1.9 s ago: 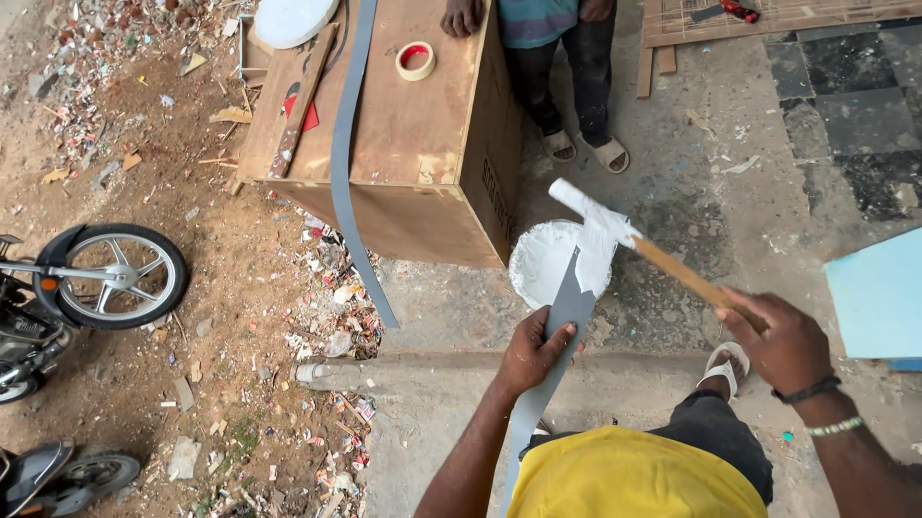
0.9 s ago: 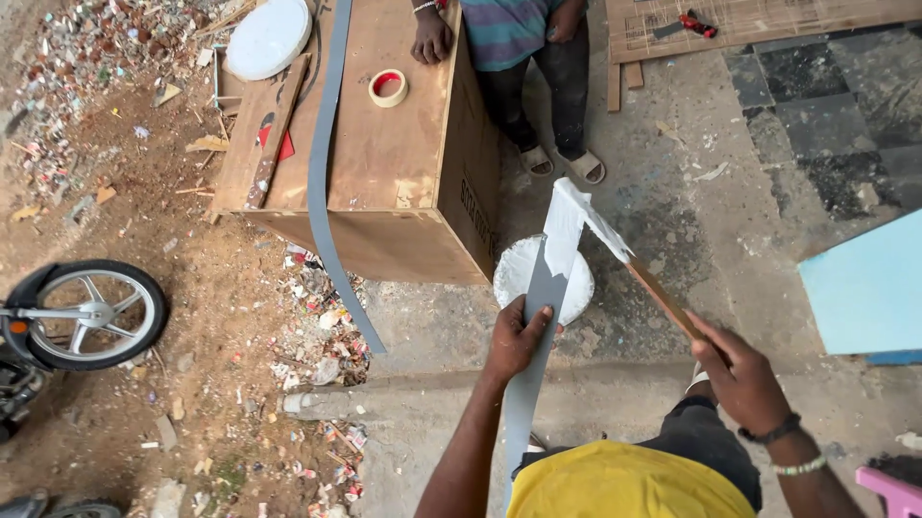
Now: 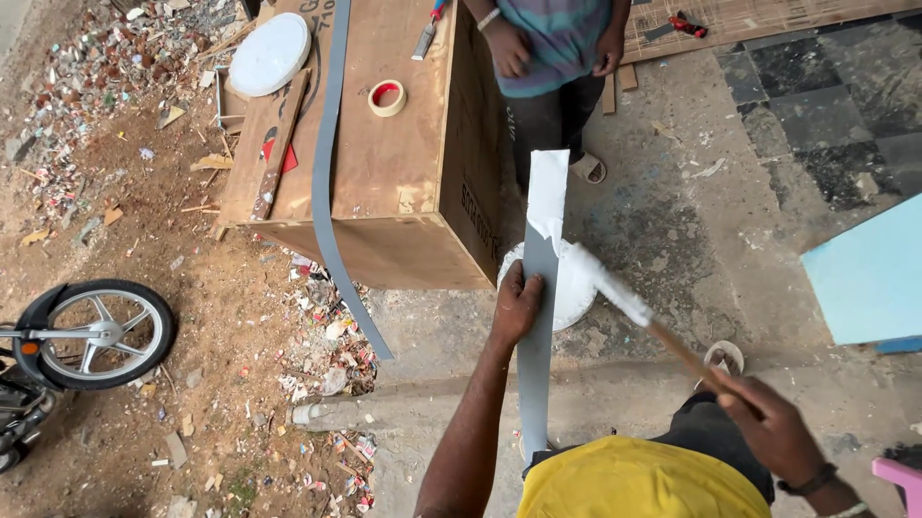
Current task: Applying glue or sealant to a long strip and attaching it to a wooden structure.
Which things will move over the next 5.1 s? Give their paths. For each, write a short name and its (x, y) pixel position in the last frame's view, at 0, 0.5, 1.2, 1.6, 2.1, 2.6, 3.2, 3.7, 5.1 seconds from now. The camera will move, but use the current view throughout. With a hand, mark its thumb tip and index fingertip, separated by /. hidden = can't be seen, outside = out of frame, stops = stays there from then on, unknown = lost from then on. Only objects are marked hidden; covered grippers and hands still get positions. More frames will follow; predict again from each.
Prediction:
long grey strip coated with white glue: (539, 273) (559, 272) (554, 286) (566, 283) (584, 285) (553, 275) (553, 255) (574, 270) (545, 298)
wooden glue spreading stick: (655, 328) (657, 233) (619, 287) (670, 245) (624, 201) (587, 212) (653, 277) (638, 170) (613, 234)
left hand: (538, 273)/(544, 270) (558, 272)/(562, 272) (544, 261)/(554, 254) (555, 260)/(567, 259) (569, 286)/(579, 290) (544, 295)/(545, 315) (543, 261)/(554, 275) (560, 266)/(570, 277) (533, 272)/(544, 285)
right hand: (719, 393)/(713, 361) (720, 292)/(717, 265) (680, 356)/(674, 322) (672, 347)/(669, 323) (595, 288)/(598, 289) (621, 278)/(612, 252) (722, 339)/(714, 308) (711, 226)/(697, 204) (697, 274)/(678, 245)

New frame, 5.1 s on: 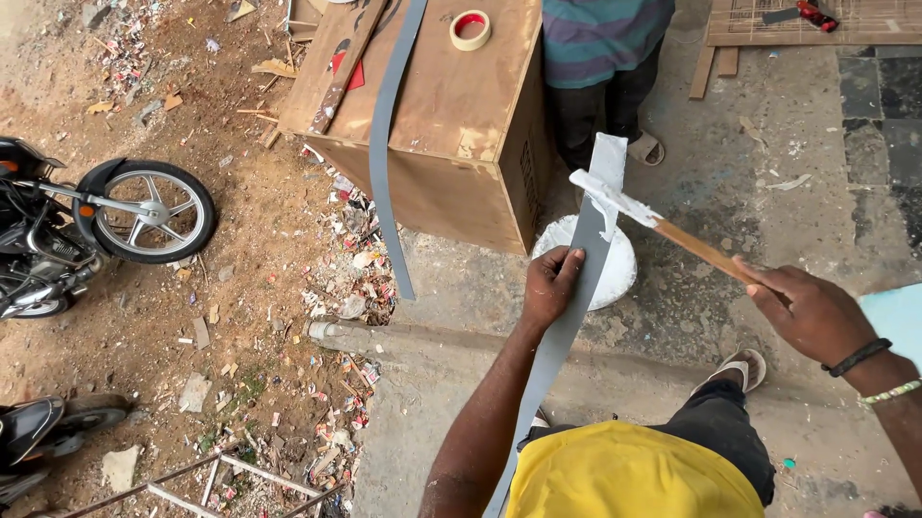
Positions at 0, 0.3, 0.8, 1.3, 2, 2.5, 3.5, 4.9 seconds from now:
long grey strip coated with white glue: (583, 281) (589, 264) (599, 254) (606, 256) (607, 270) (609, 257) (598, 273) (623, 224)
wooden glue spreading stick: (671, 232) (643, 248) (668, 287) (709, 283) (690, 211) (663, 269) (659, 276) (716, 207)
left hand: (579, 251)/(585, 267) (581, 254)/(583, 272) (591, 246)/(597, 260) (595, 249)/(600, 262) (601, 252)/(606, 265) (598, 250)/(605, 263) (595, 245)/(603, 254) (609, 270)/(613, 280)
right hand: (751, 294)/(739, 259) (729, 312)/(711, 280) (720, 355)/(697, 353) (766, 371)/(753, 360) (760, 284)/(745, 249) (707, 356)/(705, 319) (727, 357)/(720, 323) (630, 259)/(632, 257)

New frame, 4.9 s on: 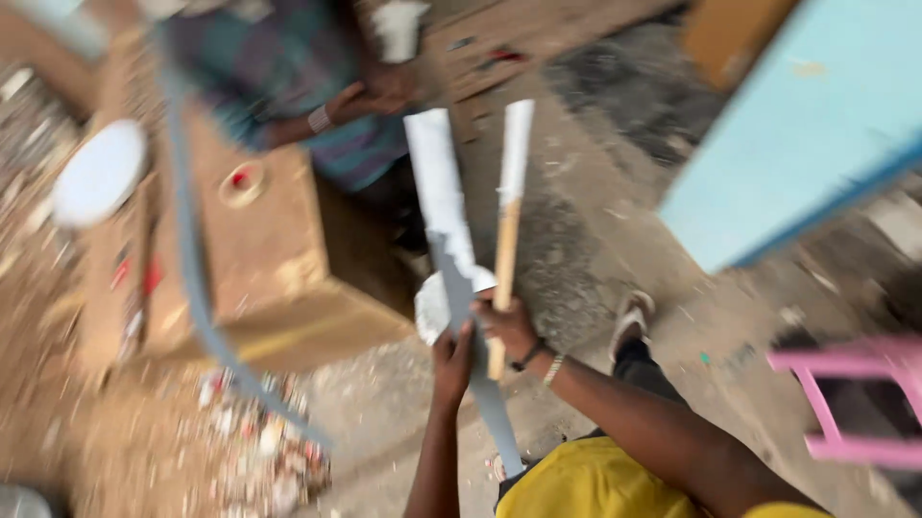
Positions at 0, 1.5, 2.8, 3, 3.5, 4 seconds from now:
long grey strip coated with white glue: (455, 281) (426, 277) (421, 289) (421, 295) (411, 303) (401, 310)
wooden glue spreading stick: (509, 230) (670, 214) (501, 308) (497, 312) (500, 326) (507, 325)
left hand: (467, 323)/(477, 328) (431, 298)/(439, 302) (440, 359)/(446, 371) (438, 364)/(443, 379) (427, 369)/(433, 383) (422, 374)/(429, 390)
right hand: (477, 304)/(481, 301) (663, 295)/(663, 290) (524, 315)/(523, 311) (510, 313)/(513, 314) (530, 345)/(531, 338) (540, 352)/(530, 343)

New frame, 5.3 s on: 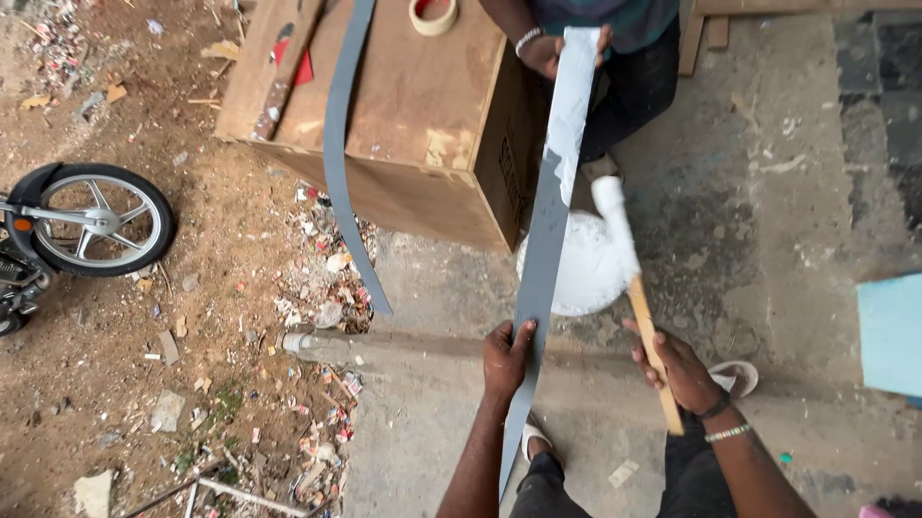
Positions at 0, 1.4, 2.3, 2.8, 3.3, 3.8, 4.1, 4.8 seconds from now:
long grey strip coated with white glue: (545, 245) (547, 275) (547, 280) (537, 274) (543, 291) (533, 291) (539, 289) (527, 297)
wooden glue spreading stick: (638, 299) (639, 332) (593, 194) (652, 285) (596, 219) (627, 335) (616, 208) (616, 356)
left hand: (530, 321)/(530, 340) (537, 325)/(536, 345) (539, 324)/(539, 345) (524, 325)/(529, 340) (534, 347)/(534, 359) (522, 348)/(527, 356) (526, 362)/(530, 371) (510, 368)/(514, 372)
right hand: (662, 330)/(627, 321) (667, 349)/(653, 368) (630, 250)/(621, 220) (694, 331)/(682, 297) (651, 254)/(639, 225) (672, 378)/(662, 342) (665, 267)/(660, 237) (661, 407)/(652, 366)

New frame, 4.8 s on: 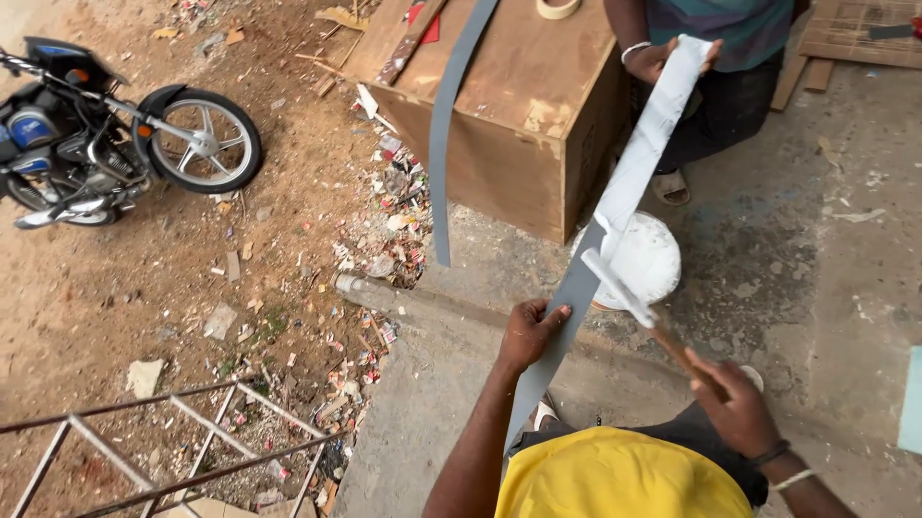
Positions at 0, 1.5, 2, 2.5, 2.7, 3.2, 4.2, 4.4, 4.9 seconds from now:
long grey strip coated with white glue: (592, 252) (561, 312) (573, 335) (607, 312) (590, 312) (558, 322) (571, 329) (576, 335) (570, 347)
wooden glue spreading stick: (657, 327) hidden (625, 319) (664, 299) (604, 342) (644, 374) (653, 405) (661, 315) (624, 375)
left hand: (564, 308)/(565, 316) (537, 357)/(534, 353) (562, 376)/(553, 369) (579, 396)/(570, 403) (557, 389)/(553, 396) (520, 385)/(521, 389) (539, 399)/(539, 404) (547, 410)/(546, 415) (547, 410)/(547, 413)
right hand: (690, 376)/(689, 341) (639, 285)/(635, 262) (657, 374)/(650, 348) (705, 363)/(702, 328) (637, 408)/(631, 370) (665, 442)/(670, 408) (684, 468)/(682, 433) (691, 391)/(695, 353) (651, 438)/(654, 404)

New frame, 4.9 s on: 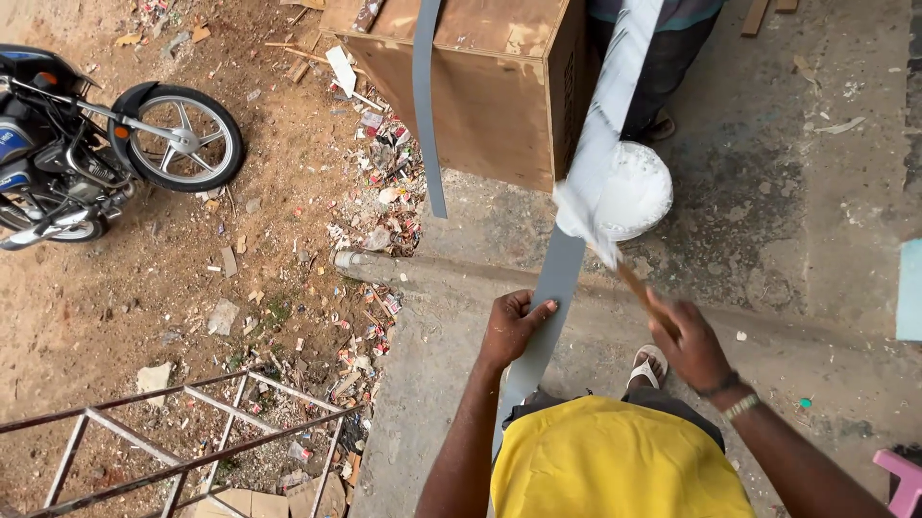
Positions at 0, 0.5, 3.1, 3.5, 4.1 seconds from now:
long grey strip coated with white glue: (568, 242) (566, 238) (552, 302) (581, 316) (604, 278)
wooden glue spreading stick: (622, 269) (650, 207) (653, 289) (655, 313) (658, 356)
left hand: (552, 304)/(552, 309) (543, 319)/(530, 330) (533, 354)/(529, 341) (571, 371)/(562, 361) (580, 362)/(574, 351)
right hand: (654, 323)/(653, 290) (669, 275)/(672, 242) (668, 279)/(671, 257) unknown

